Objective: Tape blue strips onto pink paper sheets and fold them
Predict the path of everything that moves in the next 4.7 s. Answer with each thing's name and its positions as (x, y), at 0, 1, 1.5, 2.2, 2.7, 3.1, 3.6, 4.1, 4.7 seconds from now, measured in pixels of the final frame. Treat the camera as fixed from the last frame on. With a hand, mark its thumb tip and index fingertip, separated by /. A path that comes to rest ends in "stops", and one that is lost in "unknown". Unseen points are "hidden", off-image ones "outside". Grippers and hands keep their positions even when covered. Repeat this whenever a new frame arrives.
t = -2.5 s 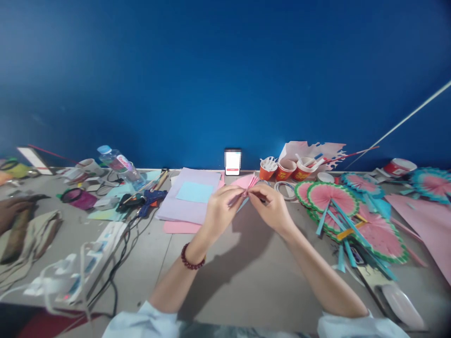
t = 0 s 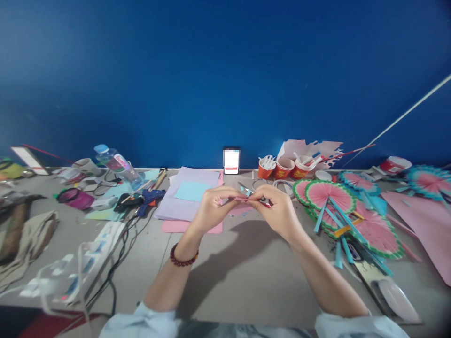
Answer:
pink paper sheet with blue edge strips: (240, 206) (239, 207) (244, 204) (244, 200) (246, 200) (245, 201) (245, 200) (242, 206) (242, 224)
left hand: (244, 199)/(248, 200) (239, 197)/(240, 198) (246, 207)/(246, 204) (242, 202)/(245, 204) (244, 205)/(247, 205) (241, 203)/(241, 203) (241, 201)/(242, 203) (241, 200)/(240, 206) (239, 202)/(238, 208)

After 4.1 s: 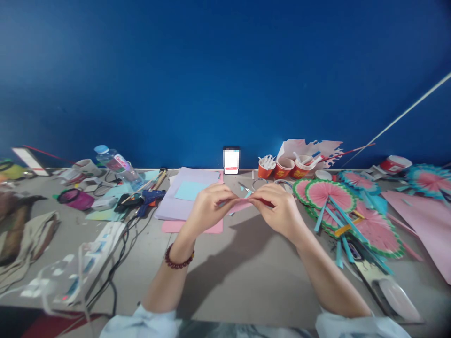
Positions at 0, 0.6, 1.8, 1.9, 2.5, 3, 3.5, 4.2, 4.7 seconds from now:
pink paper sheet with blue edge strips: (242, 205) (242, 223) (245, 216) (245, 214) (243, 209) (244, 204) (244, 204) (242, 208) (244, 212)
right hand: (252, 198)/(248, 203) (251, 199)/(247, 206) (250, 202)/(248, 206) (249, 203)/(247, 206) (246, 203)/(245, 208) (248, 204)/(248, 200) (250, 202)/(249, 203) (248, 207)/(247, 197) (253, 199)/(251, 204)

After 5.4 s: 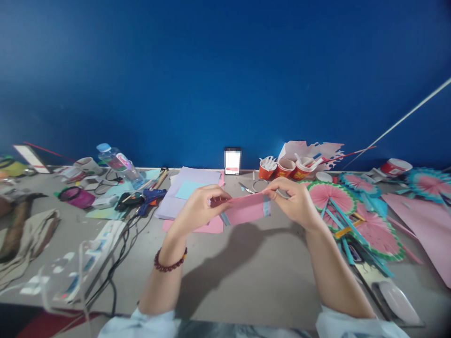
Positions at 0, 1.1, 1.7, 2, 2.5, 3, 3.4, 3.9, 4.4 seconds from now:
left hand: (232, 202)/(231, 203) (232, 195)/(232, 203) (233, 227)/(232, 232) (232, 231)/(231, 236) (235, 252)/(237, 234) (229, 241)/(237, 231) (231, 230)/(233, 231) (229, 230)/(233, 231) (238, 233)/(237, 230)
right hand: (266, 190)/(265, 194) (260, 196)/(253, 196) (259, 226)/(252, 225) (261, 231)/(253, 229) (259, 247)/(252, 231) (265, 245)/(253, 231) (267, 241)/(255, 229) (262, 227)/(258, 228) (263, 223)/(259, 226)

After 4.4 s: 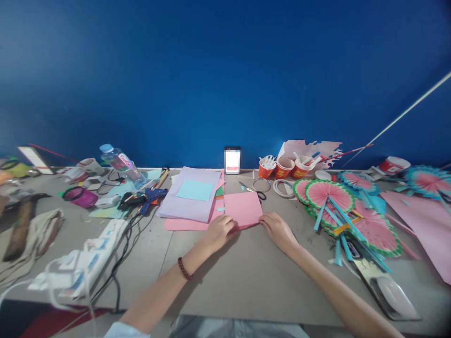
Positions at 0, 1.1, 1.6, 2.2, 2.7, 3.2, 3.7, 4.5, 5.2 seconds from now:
pink paper sheet with blue edge strips: (243, 209) (246, 209) (252, 207) (246, 213) (250, 212) (255, 209) (246, 224) (264, 230) (284, 240)
thin curled blue paper scrap: hidden hidden (238, 230) hidden hidden hidden hidden hidden (243, 186)
left hand: (238, 230)/(237, 228) (236, 220)/(236, 219) (235, 205)/(233, 205) (230, 185)/(226, 182) (228, 186)/(228, 183) (231, 190)/(232, 188) (225, 203)/(227, 205) (239, 224)/(242, 214) (239, 181)/(247, 179)
right hand: (262, 220)/(258, 223) (270, 215)/(267, 215) (282, 202)/(277, 201) (270, 191)/(268, 186) (271, 184)/(267, 180) (272, 180)/(268, 179) (256, 202)/(255, 203) (285, 216)/(288, 218) (310, 239)/(310, 241)

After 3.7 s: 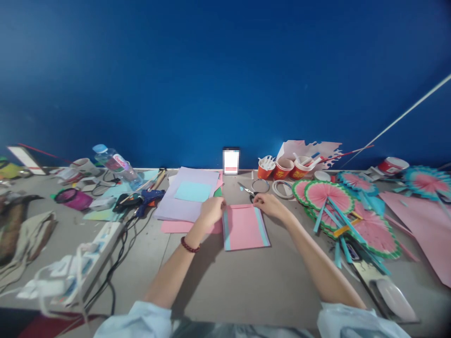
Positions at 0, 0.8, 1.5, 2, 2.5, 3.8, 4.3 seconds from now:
pink paper sheet with blue edge strips: (245, 227) (264, 234) (284, 244) (274, 232) (253, 217) (246, 219) (247, 219)
left hand: (224, 206)/(226, 208) (239, 228)/(241, 218) (239, 183)/(247, 181) (250, 185)/(255, 179) (256, 248)/(264, 242) (249, 256)/(247, 238) (252, 262)/(249, 242)
right hand: (256, 204)/(255, 206) (285, 220)/(288, 221) (311, 243)/(311, 245) (301, 239)/(302, 242) (259, 243)/(258, 241) (264, 258)/(261, 240) (262, 257)/(256, 242)

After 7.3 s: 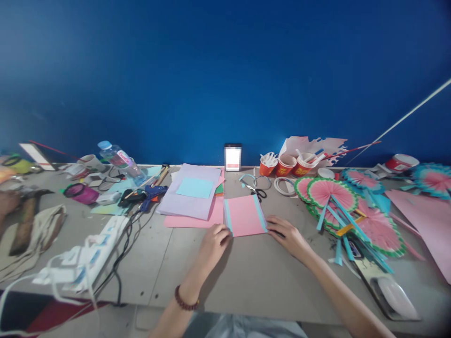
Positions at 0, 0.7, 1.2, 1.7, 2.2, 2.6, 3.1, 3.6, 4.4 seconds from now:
left hand: (228, 235)/(232, 237) (229, 234)/(233, 232) (231, 235)/(235, 231) (228, 236)/(234, 233) (231, 244)/(234, 236) (233, 244)/(237, 232) (240, 254)/(246, 235) (245, 255)/(246, 232) (248, 258)/(248, 233)
right hand: (271, 231)/(266, 230) (271, 232)/(264, 229) (260, 233)/(254, 229) (261, 239)/(253, 234) (257, 241)/(250, 237) (261, 238)/(253, 232) (263, 245)/(254, 231) (264, 250)/(256, 235) (265, 254)/(259, 241)

